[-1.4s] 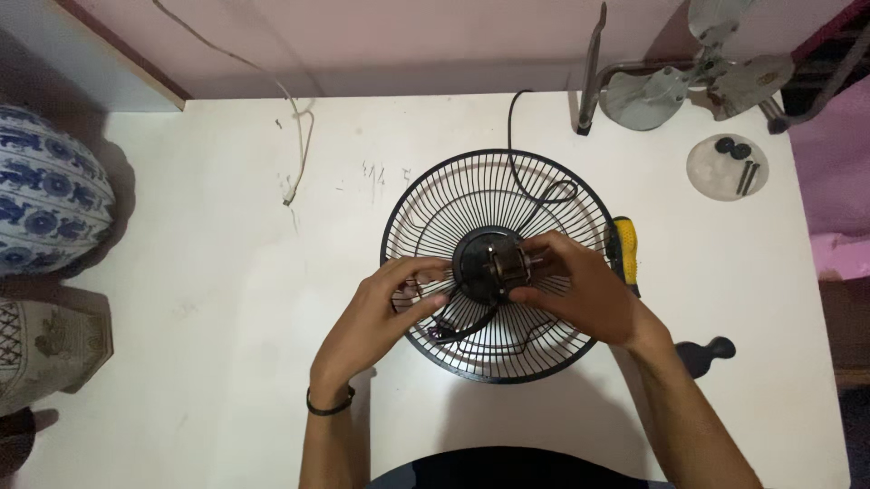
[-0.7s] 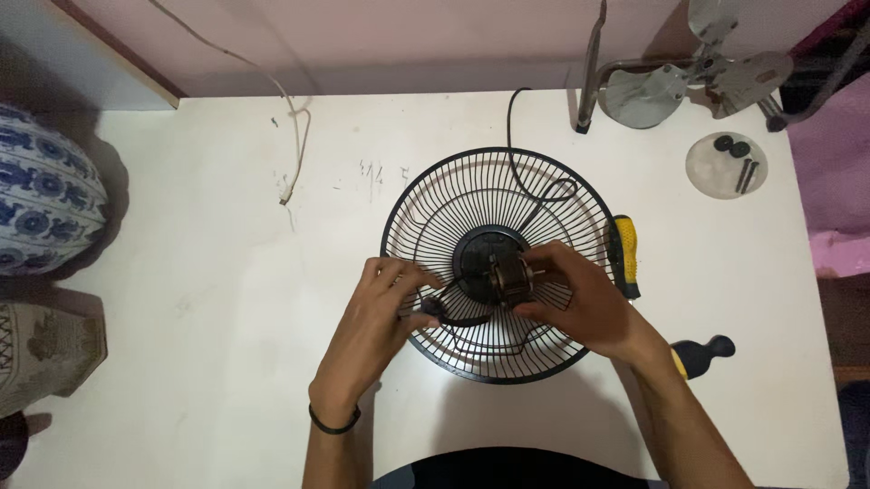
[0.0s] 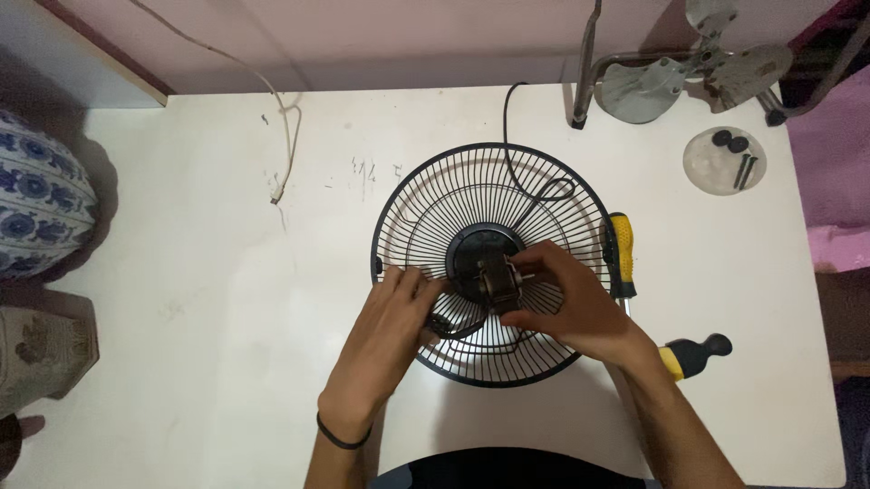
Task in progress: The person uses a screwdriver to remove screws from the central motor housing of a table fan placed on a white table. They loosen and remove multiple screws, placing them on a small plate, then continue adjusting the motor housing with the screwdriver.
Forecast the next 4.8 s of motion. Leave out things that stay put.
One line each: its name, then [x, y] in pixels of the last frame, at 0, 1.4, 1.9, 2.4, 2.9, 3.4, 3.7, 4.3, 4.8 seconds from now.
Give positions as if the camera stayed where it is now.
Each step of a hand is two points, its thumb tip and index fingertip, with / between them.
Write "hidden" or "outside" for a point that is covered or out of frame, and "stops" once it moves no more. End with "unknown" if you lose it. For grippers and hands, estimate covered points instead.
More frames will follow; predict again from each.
yellow and black screwdriver: [623, 272] [623, 272] [623, 272] [630, 287] [677, 249] [613, 231] [609, 236] [614, 236] [618, 238]
left hand: [433, 345]/[442, 281] [525, 326]/[502, 248] [517, 325]/[495, 250] [513, 328]/[494, 247] [506, 319]/[484, 234] [508, 319]/[488, 239] [508, 322]/[486, 242] [507, 321]/[490, 244] [503, 329]/[484, 245]
right hand: [503, 324]/[510, 266] [522, 326]/[525, 262] [666, 275]/[657, 263] [618, 275]/[644, 245] [699, 231]/[760, 178] [639, 226]/[706, 190] [634, 237]/[709, 205] [638, 234]/[714, 209] [643, 234]/[714, 211]

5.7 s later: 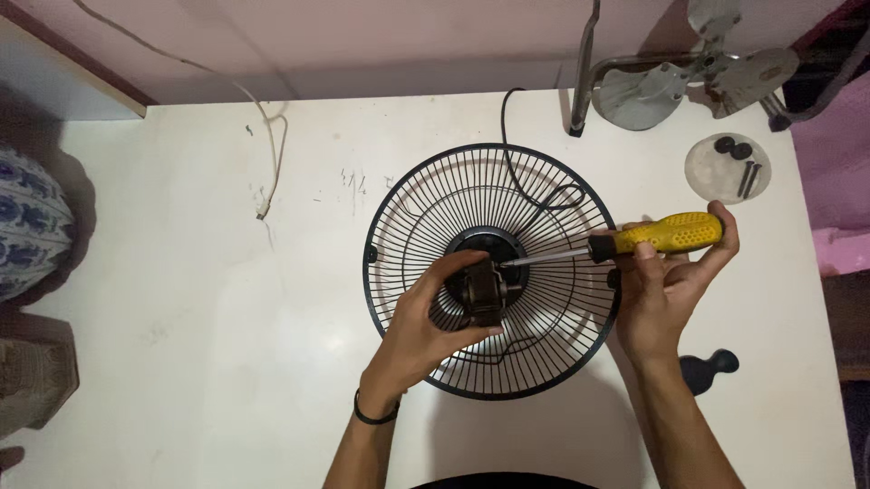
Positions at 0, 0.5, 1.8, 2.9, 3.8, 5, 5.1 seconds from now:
yellow and black screwdriver: [616, 244] [613, 244] [612, 247] [606, 246] [607, 263] [606, 249] [605, 244]
left hand: [502, 341]/[482, 260] [502, 343]/[483, 261] [505, 344]/[472, 264] [458, 271]/[466, 275] stops
right hand: [639, 242]/[707, 212] [635, 239]/[705, 212] [634, 242]/[703, 213] [674, 228]/[680, 208] [672, 249]/[683, 225] [667, 250]/[679, 220] [665, 247]/[680, 212]

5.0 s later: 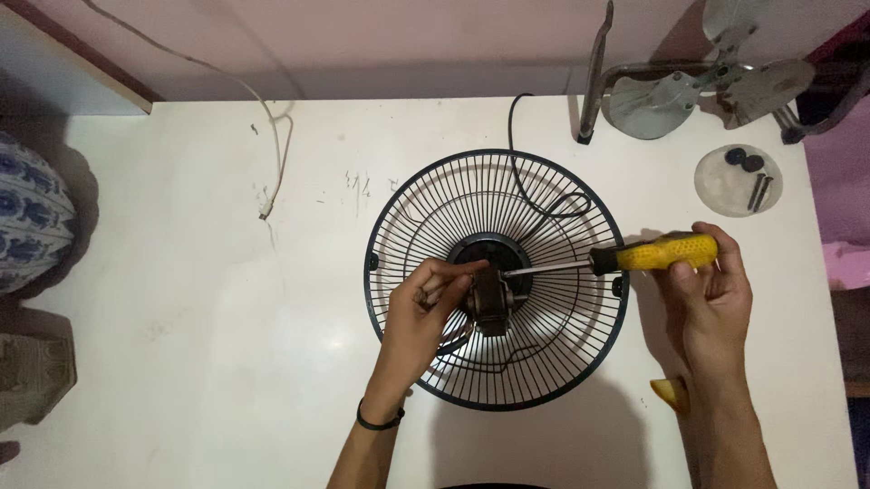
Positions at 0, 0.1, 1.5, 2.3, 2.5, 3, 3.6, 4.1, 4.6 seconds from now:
yellow and black screwdriver: [614, 259] [614, 255] [611, 270] [613, 273] [613, 274] stops
right hand: [677, 263]/[690, 233] [675, 260]/[691, 226] [681, 266]/[682, 234] [686, 268]/[689, 244] [684, 274]/[691, 246] [704, 271]/[687, 249] [694, 271]/[695, 253] [708, 287]/[692, 251] [695, 281]/[698, 246]

